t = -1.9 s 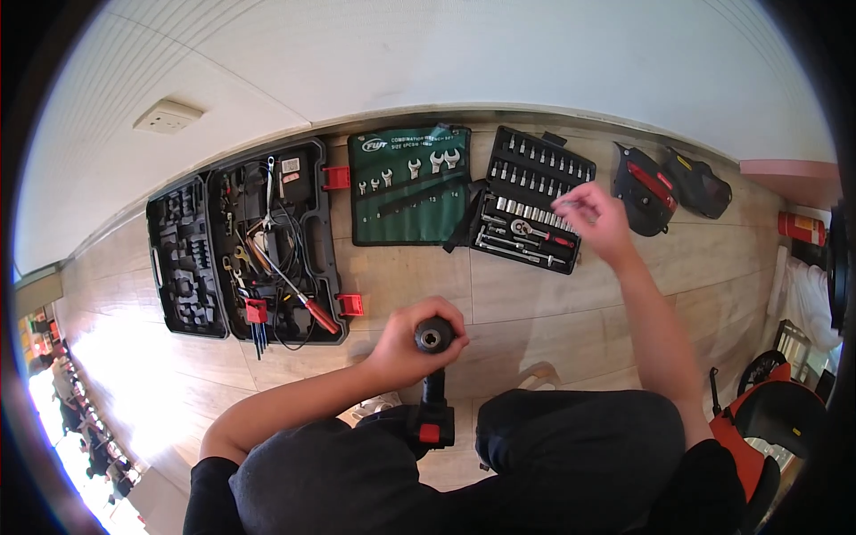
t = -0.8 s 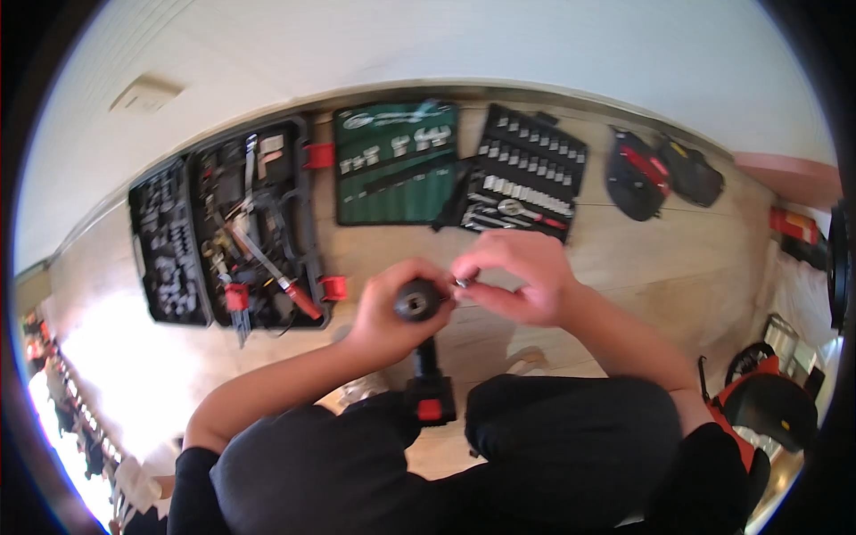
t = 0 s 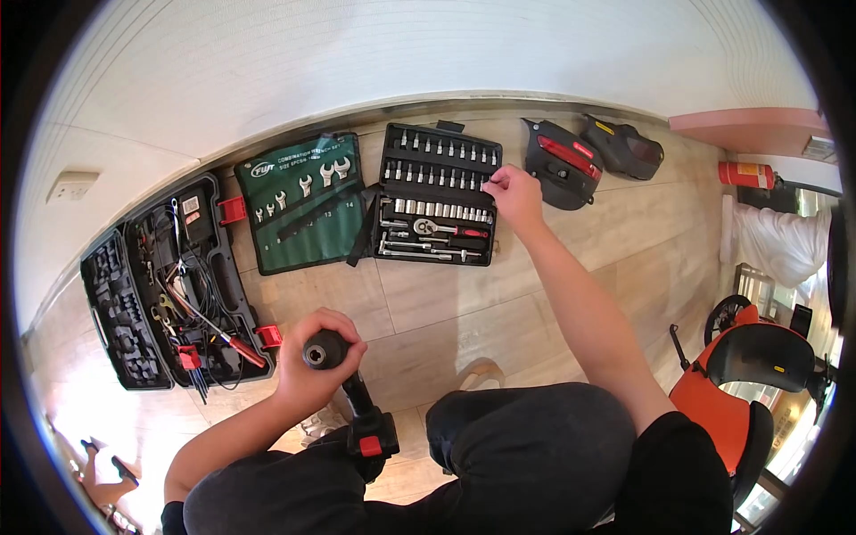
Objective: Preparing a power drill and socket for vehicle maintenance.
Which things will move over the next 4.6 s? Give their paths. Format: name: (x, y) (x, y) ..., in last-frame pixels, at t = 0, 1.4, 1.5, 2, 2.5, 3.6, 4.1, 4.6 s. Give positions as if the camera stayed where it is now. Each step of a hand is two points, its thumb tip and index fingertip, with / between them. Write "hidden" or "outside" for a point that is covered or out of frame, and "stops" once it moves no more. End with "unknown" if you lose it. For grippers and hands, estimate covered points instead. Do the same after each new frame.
black cordless power drill: (348, 383) (353, 383) (354, 382) (353, 386) (352, 388) (344, 376) (330, 350) (333, 352)
small chrome bit socket: (472, 182) (476, 183) (481, 183) (313, 369) (313, 373) (276, 388) (342, 321) hidden
left hand: (361, 348)/(350, 339) (370, 345)/(361, 336) (372, 344)/(363, 336) (376, 344)/(360, 325) (382, 354)/(361, 325) (370, 336)/(351, 315) (349, 321)/(334, 300) (310, 328)/(314, 294)
right hand: (486, 187)/(494, 181) (482, 179)/(488, 176) (489, 177)/(495, 174) (368, 346)/(347, 340) (363, 363)/(348, 342) (364, 348)/(352, 339) (391, 277)/(381, 269) (357, 355)/(353, 307)

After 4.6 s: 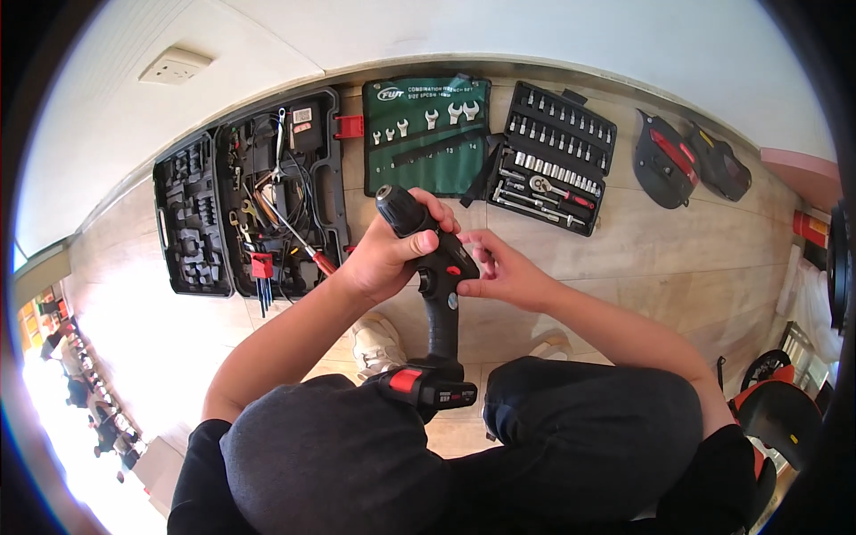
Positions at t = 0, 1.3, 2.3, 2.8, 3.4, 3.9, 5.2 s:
black cordless power drill: (436, 278) (478, 300) (477, 312) (484, 309) (486, 299) (464, 304) (465, 337)
left hand: (437, 240)/(437, 215) (488, 303)/(499, 233) (483, 330)/(490, 248) (493, 329)/(499, 236) (496, 320)/(526, 249) (482, 291)/(484, 252) (489, 334)/(494, 293)
right hand: (455, 289)/(457, 244) (456, 335)/(446, 310) (459, 336)/(461, 316) (461, 338)/(464, 318) (463, 333)/(461, 312) (480, 333)/(484, 283) (489, 334)/(462, 246)

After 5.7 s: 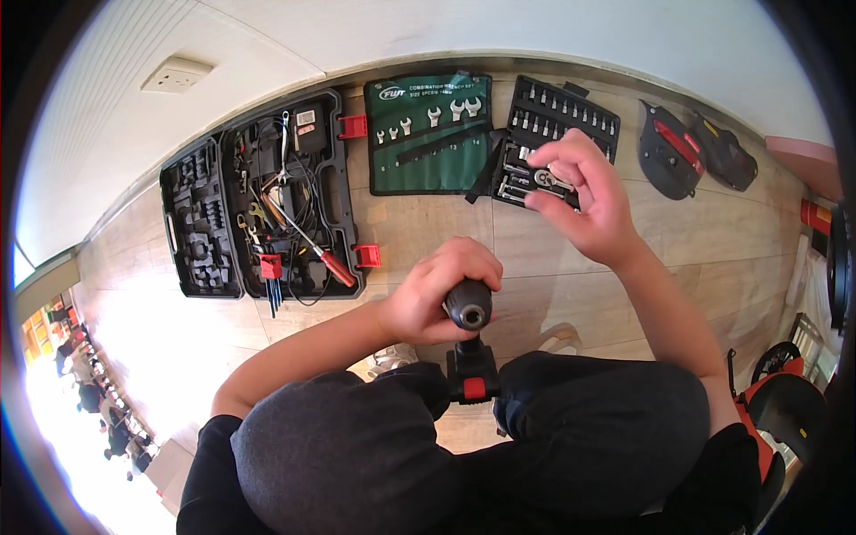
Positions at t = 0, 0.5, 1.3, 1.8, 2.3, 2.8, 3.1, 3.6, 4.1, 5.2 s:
black cordless power drill: (469, 330) (471, 323) (462, 299) (451, 299) (450, 299) (449, 299) (446, 293) (447, 296) (436, 293) (446, 288)
small chrome bit socket: hidden hidden (502, 247) (482, 247) (495, 245) (482, 252) (476, 256) (475, 254) hidden hidden
left hand: (490, 319)/(495, 279) (488, 313)/(490, 269) (476, 285)/(475, 244) (481, 272)/(473, 230) (481, 271)/(476, 227) (477, 267)/(466, 222) (490, 271)/(461, 203) (484, 267)/(464, 205) (478, 278)/(466, 216) (468, 278)/(444, 225)
right hand: (516, 234)/(518, 175) (499, 283)/(493, 215) (510, 245)/(481, 225) (501, 254)/(469, 231) (506, 254)/(499, 235) (489, 263)/(482, 243) (484, 279)/(461, 234) (489, 268)/(483, 246) (484, 259)/(477, 258) (467, 264)/(462, 265)

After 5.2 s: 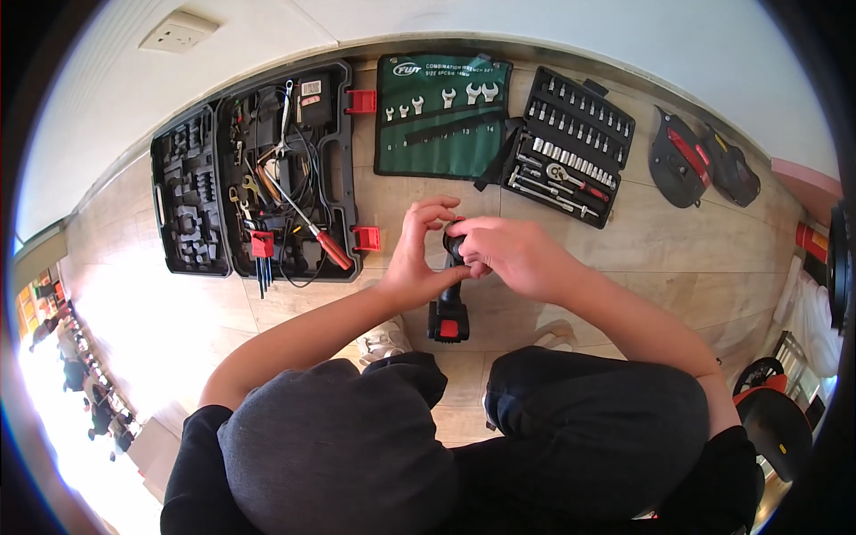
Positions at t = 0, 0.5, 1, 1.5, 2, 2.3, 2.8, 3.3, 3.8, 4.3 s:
black cordless power drill: (452, 278) (451, 283) (448, 281) (443, 258) (445, 256) stops
left hand: (473, 269)/(454, 212) (469, 265)/(469, 231) (475, 266)/(467, 227) (469, 267)/(473, 231) (475, 268)/(480, 230) stops

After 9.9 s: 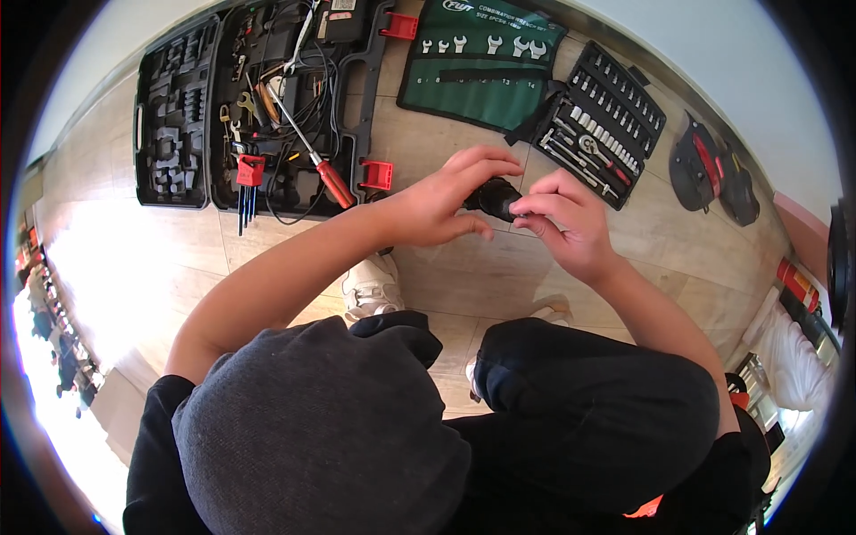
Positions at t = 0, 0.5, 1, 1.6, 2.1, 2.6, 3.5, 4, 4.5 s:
black cordless power drill: (487, 199) (487, 202) (489, 206) (486, 198) (483, 193) (476, 180) (473, 167) (475, 173) (475, 179)
small chrome bit socket: (515, 210) (516, 215) (518, 222) (518, 211) (515, 203) (505, 175) (491, 148) (494, 160) (497, 171)
left hand: (487, 224)/(521, 182) (491, 220)/(509, 183) (489, 224)/(511, 188) (486, 219)/(506, 182) (483, 210)/(503, 174) (487, 199)/(497, 160) (483, 182)/(489, 141) (488, 189)/(491, 147) (488, 195)/(495, 155)
right hand: (518, 224)/(517, 209) (513, 230)/(505, 192) (502, 241)/(510, 194) (518, 248)/(521, 200) (516, 251)/(521, 190) (506, 218)/(514, 157) (499, 212)/(520, 176) (500, 194)/(509, 140) (509, 182)/(515, 115)

